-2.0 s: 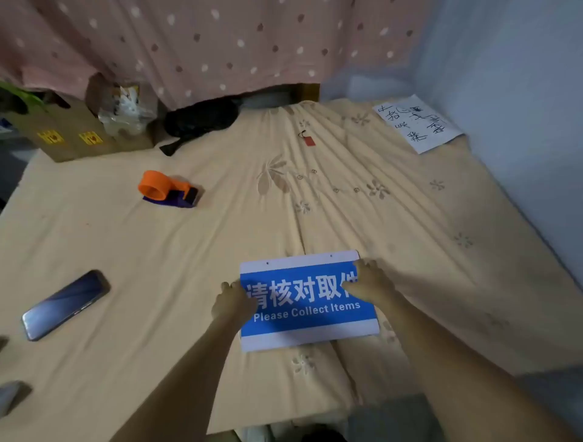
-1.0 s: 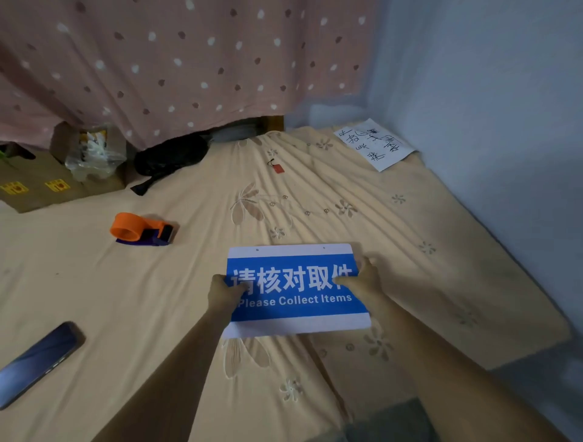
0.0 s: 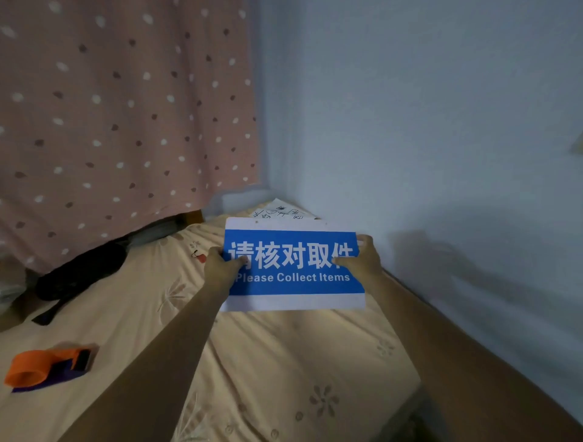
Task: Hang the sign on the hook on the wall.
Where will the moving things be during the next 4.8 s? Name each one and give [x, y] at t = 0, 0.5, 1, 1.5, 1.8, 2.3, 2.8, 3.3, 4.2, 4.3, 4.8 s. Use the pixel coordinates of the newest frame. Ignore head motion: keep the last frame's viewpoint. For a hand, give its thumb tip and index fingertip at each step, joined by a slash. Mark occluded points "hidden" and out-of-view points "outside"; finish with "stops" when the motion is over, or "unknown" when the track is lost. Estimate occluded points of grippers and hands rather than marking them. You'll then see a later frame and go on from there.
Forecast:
blue and white sign: [291, 263] [384, 226] outside outside outside outside outside outside outside outside outside
left hand: [245, 256]/[230, 254] [331, 213]/[315, 208] [506, 147]/[478, 139] outside outside outside outside outside outside outside outside
right hand: [331, 259]/[352, 241] [435, 229]/[469, 212] outside outside unknown

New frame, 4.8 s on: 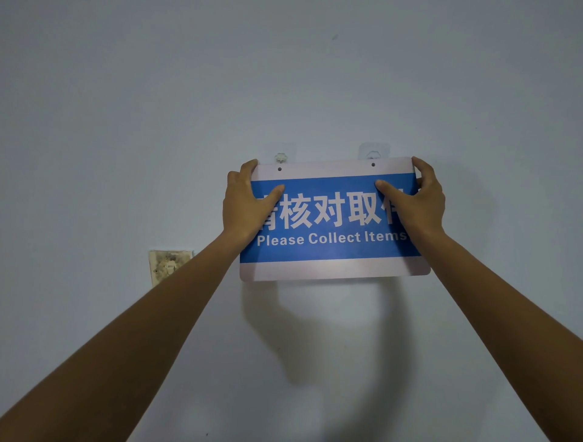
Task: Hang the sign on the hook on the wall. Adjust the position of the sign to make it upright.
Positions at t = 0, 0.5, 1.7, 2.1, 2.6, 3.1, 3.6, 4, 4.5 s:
left hand: [280, 182]/[252, 160] [284, 189]/[250, 172] [370, 176]/[367, 168] [374, 172]/[369, 161] [374, 167]/[367, 157] [375, 167]/[368, 156] [375, 171]/[369, 160] [373, 162]/[366, 151] [376, 157]/[367, 148]
right hand: [381, 179]/[412, 162] [378, 180]/[414, 159] [423, 168]/[410, 181] [395, 167]/[408, 162] [397, 164]/[412, 160] [396, 162]/[411, 159] [395, 167]/[410, 165] [396, 155]/[410, 151] [396, 150]/[412, 146]

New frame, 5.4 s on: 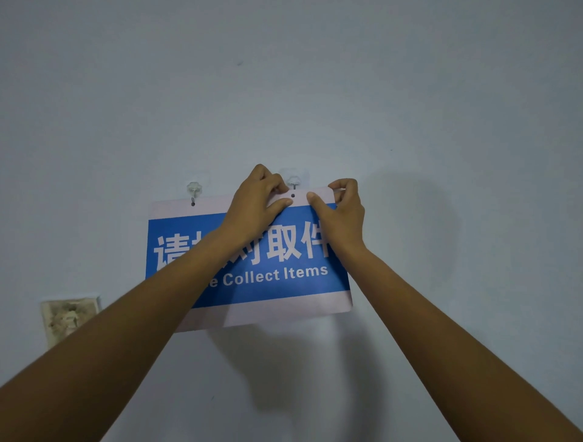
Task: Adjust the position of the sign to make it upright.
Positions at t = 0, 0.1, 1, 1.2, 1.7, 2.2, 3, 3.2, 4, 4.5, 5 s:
left hand: [290, 197]/[284, 189] [290, 199]/[286, 189] [295, 196]/[293, 193] [293, 194]/[291, 188] [294, 194]/[289, 188] [294, 199]/[288, 190] [196, 257]/[168, 224] [196, 262]/[169, 224] [196, 237]/[176, 202] [172, 273]/[151, 267] [184, 281]/[162, 275]
right hand: [312, 190]/[333, 188] [312, 193]/[334, 191] [314, 196]/[335, 193] [313, 193]/[334, 189] [316, 192]/[336, 189] [313, 195]/[333, 195] [297, 219]/[325, 198] [299, 240]/[327, 205] [295, 237]/[313, 193] [312, 263]/[338, 243] [314, 275]/[331, 266]

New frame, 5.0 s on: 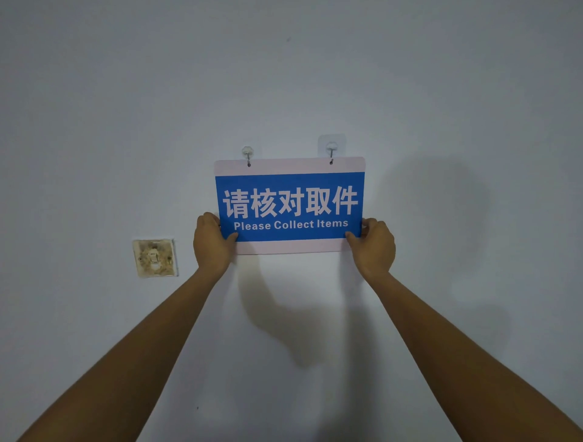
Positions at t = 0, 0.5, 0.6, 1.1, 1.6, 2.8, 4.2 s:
left hand: [238, 230]/[221, 224] [225, 185]/[212, 177] [222, 179]/[212, 173] [219, 167]/[212, 169] [236, 230]/[218, 225] [238, 246]/[220, 234] [229, 202]/[218, 180]
right hand: [346, 229]/[361, 223] [354, 200]/[368, 188] [353, 191]/[366, 174] [355, 187]/[366, 163] [353, 236]/[366, 219] [347, 254]/[359, 237] [354, 222]/[368, 190]

